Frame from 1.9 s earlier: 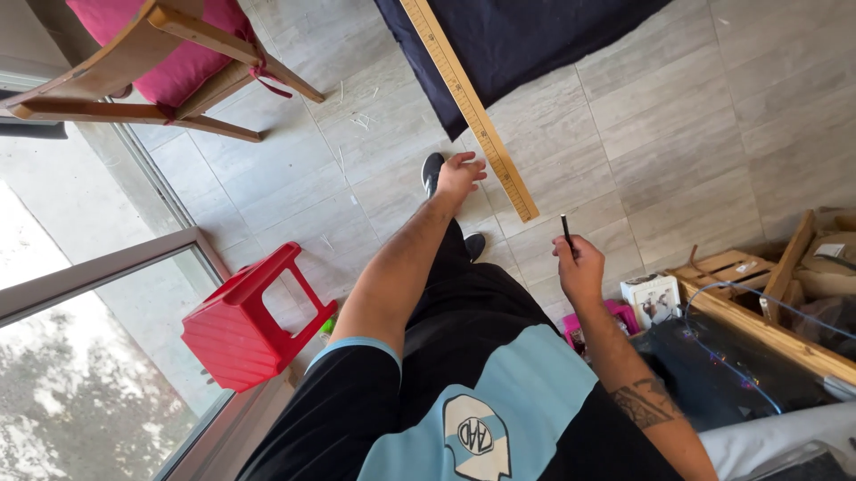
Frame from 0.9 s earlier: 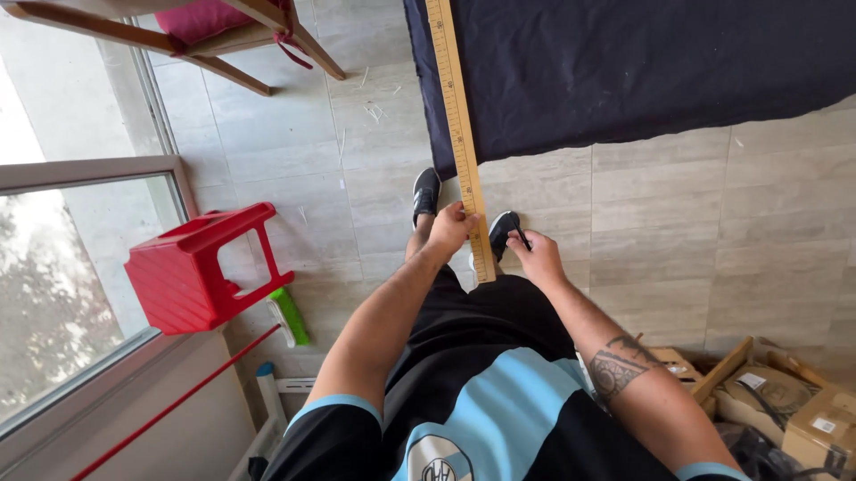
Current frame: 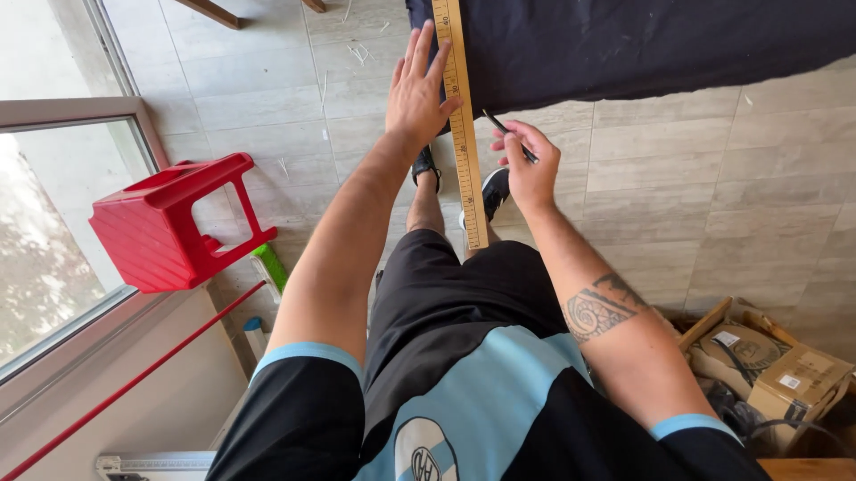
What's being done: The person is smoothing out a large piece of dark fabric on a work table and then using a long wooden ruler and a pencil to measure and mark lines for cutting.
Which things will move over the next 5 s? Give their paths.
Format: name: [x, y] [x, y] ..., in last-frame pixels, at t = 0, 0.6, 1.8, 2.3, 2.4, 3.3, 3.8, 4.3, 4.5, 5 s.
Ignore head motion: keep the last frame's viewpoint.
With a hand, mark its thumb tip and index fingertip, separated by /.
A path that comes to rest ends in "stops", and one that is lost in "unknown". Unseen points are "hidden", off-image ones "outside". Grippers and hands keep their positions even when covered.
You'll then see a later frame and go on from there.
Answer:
long wooden ruler: [457, 94] [458, 98] [457, 100] [456, 96] [454, 87] [455, 92] [453, 80] [453, 29] [454, 30] [446, 0]
black pencil: [510, 136] [491, 133] [482, 113] [481, 105] [483, 124] [471, 64] [467, 45] [469, 61] [471, 66] [482, 61]
left hand: [458, 102]/[448, 40] [456, 109]/[452, 33] [454, 110]/[450, 36] [454, 110]/[450, 37] [454, 110]/[450, 34] [453, 110]/[449, 36] [452, 106]/[449, 30] [456, 106]/[453, 30] [454, 85]/[455, 32] [425, 63]/[453, 34]
right hand: [511, 135]/[502, 125] [487, 131]/[485, 121] [478, 111]/[477, 97] [477, 101]/[475, 87] [477, 120]/[475, 111] [472, 66]/[467, 48] [469, 46]/[463, 30] [468, 60]/[463, 40] [466, 55]/[461, 40] [468, 48]/[467, 52]

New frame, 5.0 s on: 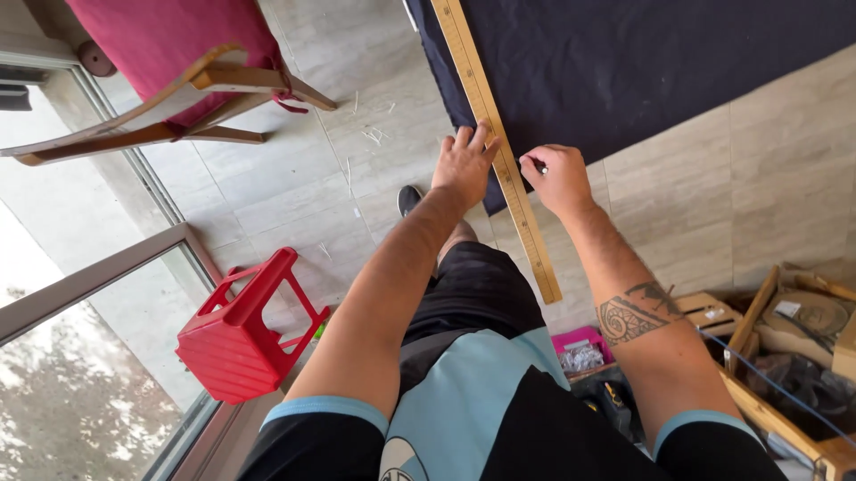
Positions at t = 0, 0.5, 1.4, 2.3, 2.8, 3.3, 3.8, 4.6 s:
long wooden ruler: [487, 118] [471, 79] [449, 7] outside outside outside outside [459, 28]
black pencil: [538, 166] [499, 62] [486, 17] hidden hidden outside outside [555, 179]
left hand: [480, 170]/[500, 143] [476, 167]/[492, 147] outside outside outside outside outside outside
right hand: [523, 158]/[522, 160] [492, 54]/[500, 76] [479, 8]/[486, 37] unknown

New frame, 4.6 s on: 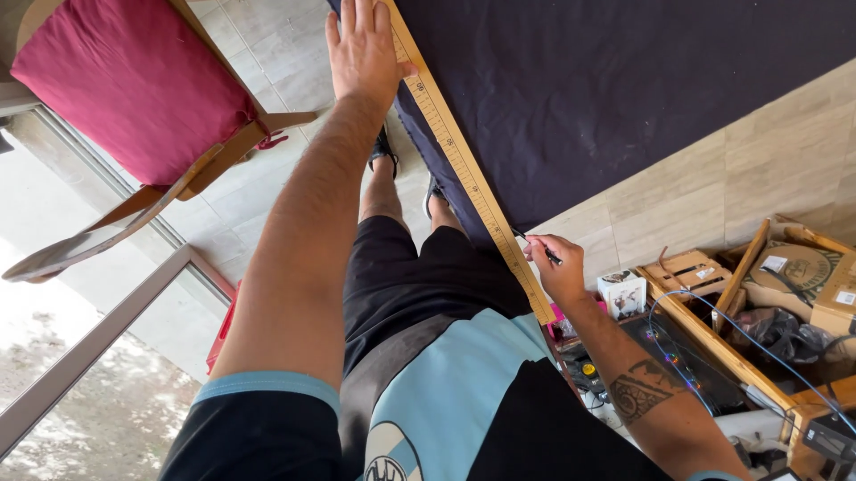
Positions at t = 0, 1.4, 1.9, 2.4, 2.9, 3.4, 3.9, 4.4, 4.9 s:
long wooden ruler: [431, 104] outside outside [394, 24] [428, 84] [447, 120] [421, 126] [369, 156] [580, 83]
black pencil: [538, 246] outside outside [474, 110] [522, 201] [573, 248] [582, 289] [579, 313] [600, 296]
left hand: [417, 69]/[379, 10] [419, 66]/outside [416, 67]/[385, 0] [416, 68]/outside [420, 60]/outside [419, 61]/outside [362, 191]/[329, 163] [370, 258]/[353, 238] [266, 174]/[253, 146]
right hand: [536, 241]/[526, 241] outside unknown

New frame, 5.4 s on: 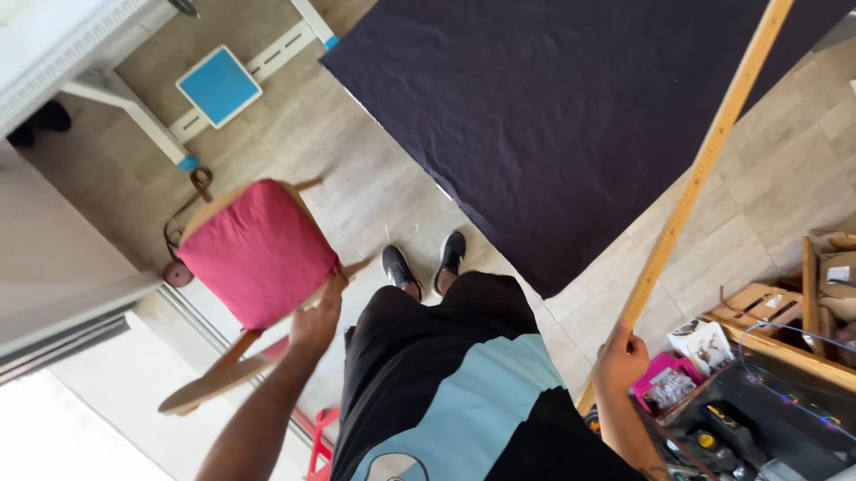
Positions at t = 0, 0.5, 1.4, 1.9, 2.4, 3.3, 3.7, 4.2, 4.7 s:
long wooden ruler: [704, 163] [661, 107] [513, 16] outside outside outside [424, 2] outside outside
black pencil: [630, 343] [620, 264] [431, 145] [385, 58] [365, 77] [332, 108] [335, 107] [339, 108] [332, 103]
left hand: [327, 304]/[336, 285] [316, 288]/[307, 276] [257, 0]/outside outside outside outside outside outside outside
right hand: [627, 323]/[618, 336] [614, 247]/[612, 261] [404, 122]/[416, 143] [357, 24]/[374, 49] [300, 18]/[331, 35] [301, 75]/[308, 100] [298, 76]/[319, 99] [303, 84]/[323, 100] [298, 73]/[325, 93]

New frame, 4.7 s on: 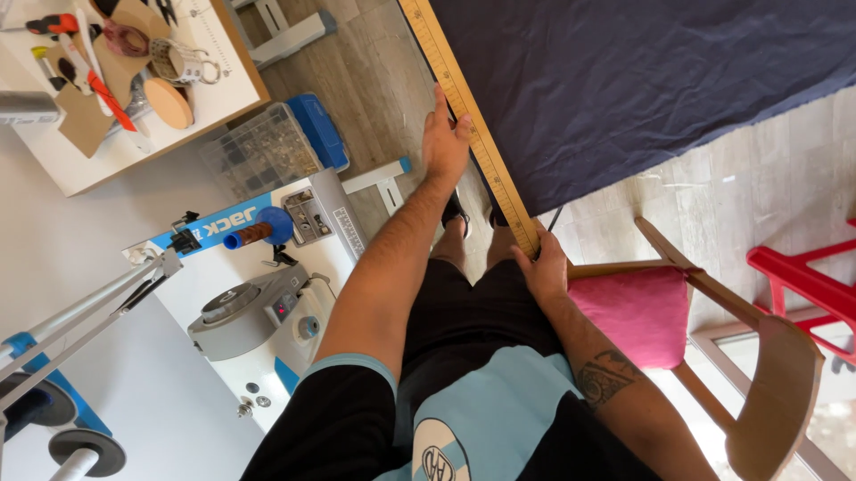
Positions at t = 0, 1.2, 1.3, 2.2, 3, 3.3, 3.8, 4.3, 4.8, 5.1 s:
long wooden ruler: [452, 83] [466, 106] [466, 106] [462, 92] stops
left hand: [465, 113]/[432, 85] [461, 112]/[433, 78] [461, 112]/[434, 78] [463, 111]/[434, 78] [463, 112]/[433, 79] [472, 105]/[431, 77] [477, 94]/[423, 71] stops

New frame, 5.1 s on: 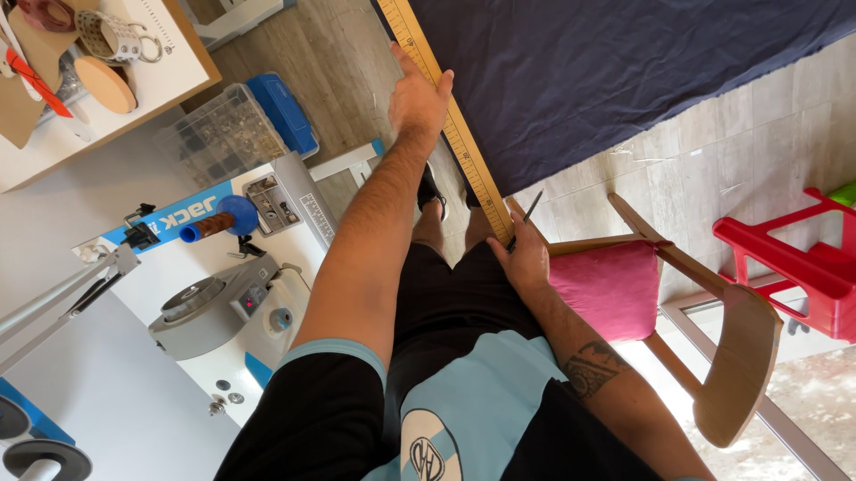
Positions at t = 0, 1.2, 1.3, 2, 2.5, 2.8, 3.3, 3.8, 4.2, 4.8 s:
long wooden ruler: [429, 69] [431, 69] [429, 71] [419, 55] [407, 34] [405, 32] [362, 65] [339, 47] [307, 8] outside
black pencil: [528, 215] [557, 216] [547, 215] [572, 172] [598, 146] [574, 146] [575, 150] [483, 95] outside outside
left hand: [448, 71]/[386, 45] [454, 74]/[389, 42] [451, 77]/[388, 45] [439, 96]/[396, 85] [449, 109]/[446, 121] [443, 112]/[447, 127] [387, 128]/[397, 140] [381, 126]/[362, 129] [389, 123]/[344, 115] [395, 126]/[349, 117]
right hand: [490, 239]/[514, 212] [540, 229]/[544, 210] [543, 218]/[543, 200] [546, 185]/[547, 176] [565, 162]/[572, 155] [546, 169]/[551, 159] [548, 172]/[552, 161] [470, 126]/[471, 126] outside outside

